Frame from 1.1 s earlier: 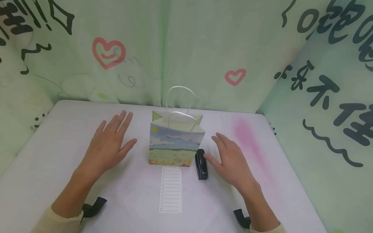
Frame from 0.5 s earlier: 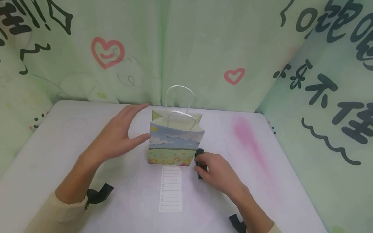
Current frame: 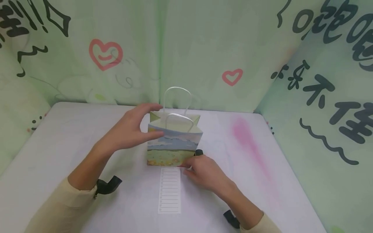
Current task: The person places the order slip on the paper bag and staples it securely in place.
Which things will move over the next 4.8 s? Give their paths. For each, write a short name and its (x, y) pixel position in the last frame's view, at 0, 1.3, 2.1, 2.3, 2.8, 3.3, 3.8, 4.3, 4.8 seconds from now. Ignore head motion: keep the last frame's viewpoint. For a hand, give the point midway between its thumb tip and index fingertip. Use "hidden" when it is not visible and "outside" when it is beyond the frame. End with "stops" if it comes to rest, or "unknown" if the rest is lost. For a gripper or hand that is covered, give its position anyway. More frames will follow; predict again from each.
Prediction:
white lined order slip: (170, 190) (169, 191) (174, 194) (175, 188) (173, 164) (173, 143) (173, 138) stops
left hand: (168, 121) (172, 121) (172, 121) (172, 121) (173, 119) (173, 118) (174, 116) (179, 121) (178, 122)
right hand: (189, 168) (184, 171) (183, 170) (183, 169) (184, 154) (188, 134) (188, 128) (190, 126) (189, 124)

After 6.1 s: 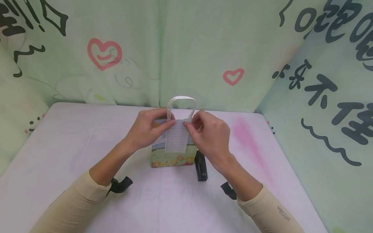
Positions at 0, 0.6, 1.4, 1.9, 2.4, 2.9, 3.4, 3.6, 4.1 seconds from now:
black stapler: (201, 166) (201, 166) (201, 166) (201, 166) (201, 166) (201, 166) (202, 165) (204, 164) (210, 152)
right hand: (194, 123) (190, 122) (190, 123) (190, 122) (208, 122) (207, 159) (206, 168) (208, 166) (214, 153)

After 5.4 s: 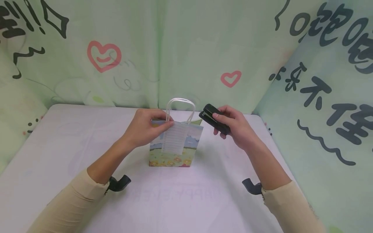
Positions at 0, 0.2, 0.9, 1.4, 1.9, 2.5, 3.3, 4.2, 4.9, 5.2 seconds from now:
black stapler: (215, 120) (213, 113) (200, 107) (192, 105) (188, 105) (182, 109) stops
right hand: (218, 116) (217, 109) (201, 105) (195, 107) (191, 110) (188, 115) (187, 115) (186, 114) (183, 113) (184, 110)

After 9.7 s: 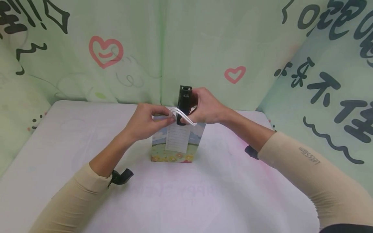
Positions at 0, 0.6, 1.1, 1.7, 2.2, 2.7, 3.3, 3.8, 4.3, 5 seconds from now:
black stapler: (184, 106) (185, 107) (185, 108) (184, 107) (184, 107) (184, 107) (185, 106) (184, 106) (184, 106) (196, 87)
right hand: (185, 114) (186, 114) (186, 115) (187, 118) (187, 117) (186, 117) (185, 115) (183, 115) (183, 113) (193, 95)

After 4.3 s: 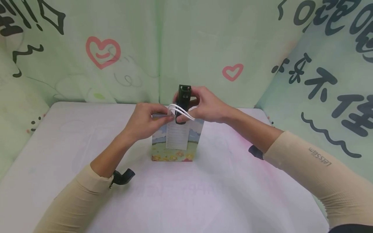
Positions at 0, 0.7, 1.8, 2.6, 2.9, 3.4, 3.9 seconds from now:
black stapler: (182, 104) (193, 85) (213, 104) (214, 138) (211, 146) (209, 154) (207, 156)
right hand: (182, 112) (191, 93) (220, 99) (218, 135) (216, 143) (215, 151) (214, 154)

